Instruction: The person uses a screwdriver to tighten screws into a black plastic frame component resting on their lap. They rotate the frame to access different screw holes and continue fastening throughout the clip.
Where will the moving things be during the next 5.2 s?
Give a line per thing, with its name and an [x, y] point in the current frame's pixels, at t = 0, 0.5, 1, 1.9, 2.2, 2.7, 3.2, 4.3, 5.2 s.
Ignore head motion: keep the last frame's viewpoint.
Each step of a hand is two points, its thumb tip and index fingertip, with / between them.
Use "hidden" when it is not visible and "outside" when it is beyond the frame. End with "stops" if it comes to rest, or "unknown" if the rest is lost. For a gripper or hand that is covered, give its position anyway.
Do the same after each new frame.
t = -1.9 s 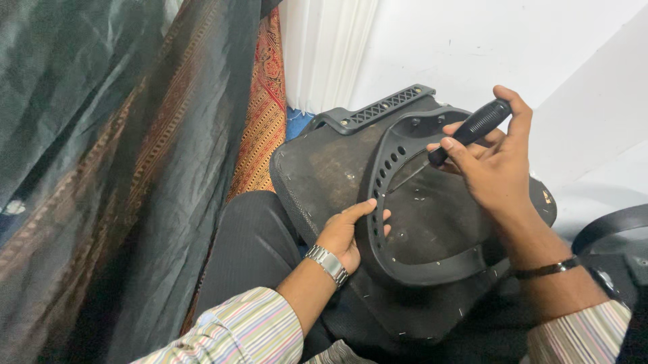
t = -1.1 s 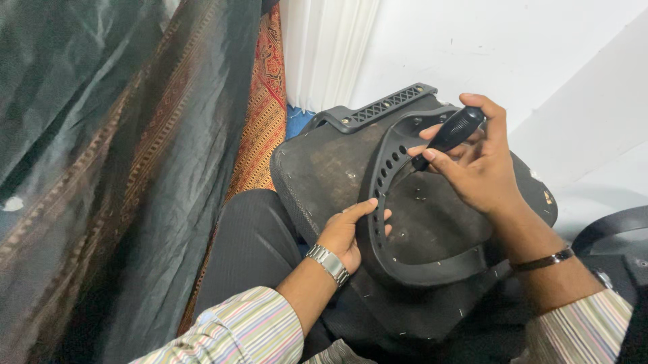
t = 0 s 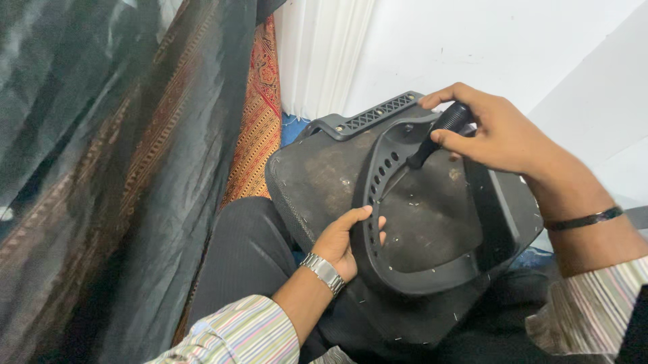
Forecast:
black-handled screwdriver: [429, 148] [417, 152] [413, 147] [424, 153] [421, 154] [427, 153] [423, 152] [492, 113] [483, 294]
black plastic armrest frame with holes: [370, 197] [369, 201] [369, 199] [369, 201] [368, 201] [369, 201] [369, 198] [372, 194] [410, 238]
left hand: [367, 209]/[372, 214] [372, 214]/[371, 210] [372, 213]/[370, 212] [372, 212]/[371, 211] [372, 211]/[371, 211] [371, 211]/[371, 211] [368, 207]/[372, 208] [369, 207]/[373, 204] [400, 190]/[398, 192]
right hand: [428, 136]/[420, 107] [418, 127]/[428, 118] [417, 145]/[415, 121] [425, 141]/[453, 119] [425, 144]/[445, 120] [432, 137]/[449, 121] [426, 149]/[423, 127] [513, 83]/[520, 74] [468, 319]/[446, 291]

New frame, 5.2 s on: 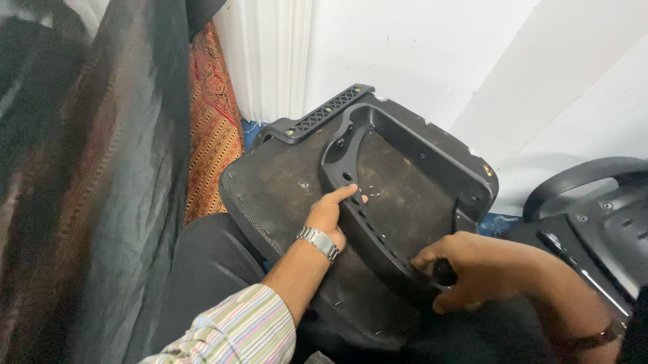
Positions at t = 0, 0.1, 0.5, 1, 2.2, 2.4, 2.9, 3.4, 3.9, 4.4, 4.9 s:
black-handled screwdriver: [443, 272] [442, 239] [393, 186] [408, 205] [401, 213] [402, 212] [392, 212] [393, 217] [397, 200] [376, 136] [369, 136]
black plastic armrest frame with holes: [371, 231] [370, 231] [367, 229] [363, 232] stops
left hand: [354, 184]/[354, 186] [351, 189]/[352, 190] [340, 188]/[344, 195] [339, 190]/[342, 197] [335, 192]/[341, 201] stops
right hand: [432, 300]/[410, 276] [416, 265]/[401, 242] [381, 199]/[383, 191] [362, 181]/[361, 183] [359, 188]/[358, 185] [358, 186]/[361, 180] [354, 188]/[361, 182] [355, 195]/[359, 185] [381, 183]/[388, 150] [375, 115]/[399, 84] [368, 115]/[390, 85]

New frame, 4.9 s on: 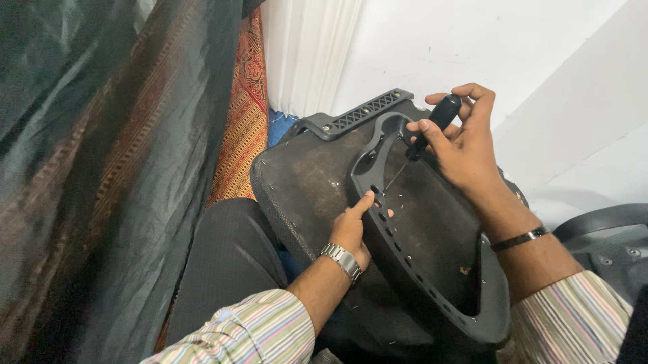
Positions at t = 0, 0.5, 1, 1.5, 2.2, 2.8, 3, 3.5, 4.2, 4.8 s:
black-handled screwdriver: [423, 142] [425, 145] [429, 141] [435, 149] [428, 142] [432, 144] [429, 144] [433, 148] [433, 154] [446, 152]
left hand: [371, 192]/[373, 203] [372, 191]/[374, 202] [370, 190]/[375, 201] [369, 187]/[376, 199] [380, 209]/[372, 201] stops
right hand: [426, 121]/[456, 94] [432, 123]/[460, 95] [424, 120]/[441, 106] [435, 131]/[458, 128] [422, 126]/[436, 127] [435, 129]/[443, 127] [436, 133]/[442, 128] [436, 129]/[456, 131] [430, 131]/[444, 126] [450, 133]/[454, 131]

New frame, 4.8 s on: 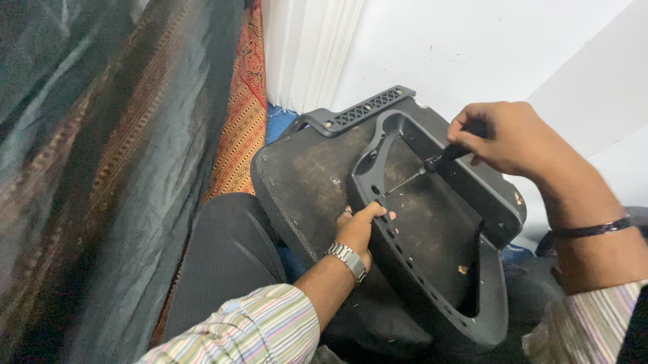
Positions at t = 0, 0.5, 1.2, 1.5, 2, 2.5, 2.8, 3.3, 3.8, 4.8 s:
black-handled screwdriver: [446, 156] [438, 153] [436, 155] [429, 152] [424, 150] [487, 129] [460, 215] [407, 219] [428, 215] [426, 219]
black plastic armrest frame with holes: [392, 236] [391, 238] [389, 238] [390, 238] [388, 238] [392, 238] [403, 232] [457, 261] [455, 256] [451, 260]
left hand: [381, 211]/[373, 203] [381, 211]/[373, 203] [382, 211]/[373, 204] [386, 215]/[372, 203] [381, 214]/[371, 202] [381, 206]/[374, 202] [384, 210]/[386, 205] [372, 232]/[410, 237] [315, 196]/[369, 208] [325, 201]/[365, 211]
right hand: [450, 136]/[454, 135] [450, 145]/[456, 137] [438, 150]/[454, 138] [433, 144]/[441, 133] [429, 142]/[431, 127] [506, 101]/[502, 105] [401, 169]/[412, 185] [399, 254]/[406, 206] [407, 233]/[402, 211] [370, 202]/[368, 204]

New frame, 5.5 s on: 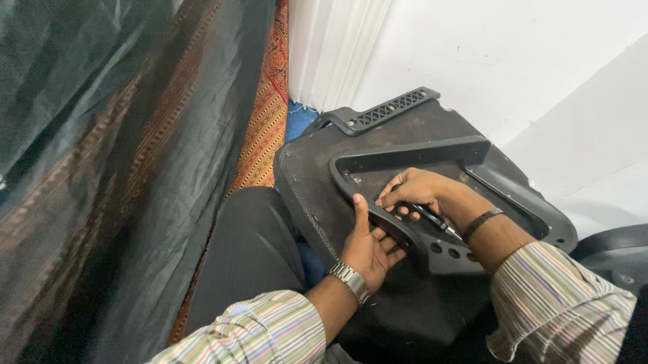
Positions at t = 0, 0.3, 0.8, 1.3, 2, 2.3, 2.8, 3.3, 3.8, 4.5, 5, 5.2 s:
black-handled screwdriver: [433, 218] [431, 212] [437, 233] [449, 158] [425, 151] [422, 153] [404, 154] [391, 143] [411, 154] [421, 173] [417, 167] [424, 164]
right hand: [383, 205]/[384, 205] [381, 204]/[382, 204] [391, 212]/[388, 199] [449, 143]/[465, 110] [421, 156]/[449, 104] [414, 157]/[441, 108] [392, 164]/[409, 137] [366, 146]/[387, 127] [406, 145]/[417, 121] [428, 167]/[440, 151] [423, 174]/[457, 150] [421, 147]/[455, 136]

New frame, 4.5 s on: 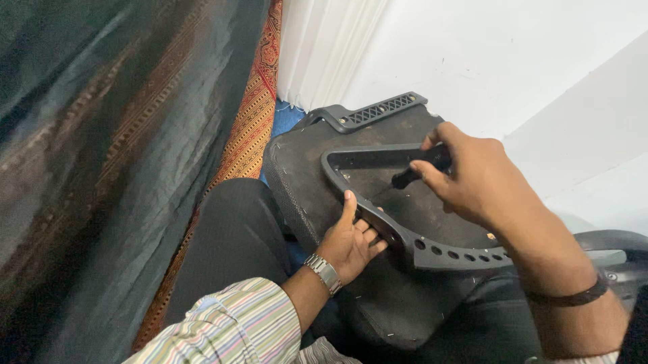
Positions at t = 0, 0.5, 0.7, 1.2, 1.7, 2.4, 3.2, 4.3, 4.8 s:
right hand: [418, 170]/[431, 155] [413, 177]/[447, 156] [413, 151]/[446, 142] [409, 182]/[411, 153] [405, 179]/[406, 155] [422, 169]/[436, 164] [426, 168]/[442, 154] [407, 161]/[432, 151] [416, 164]/[433, 158]

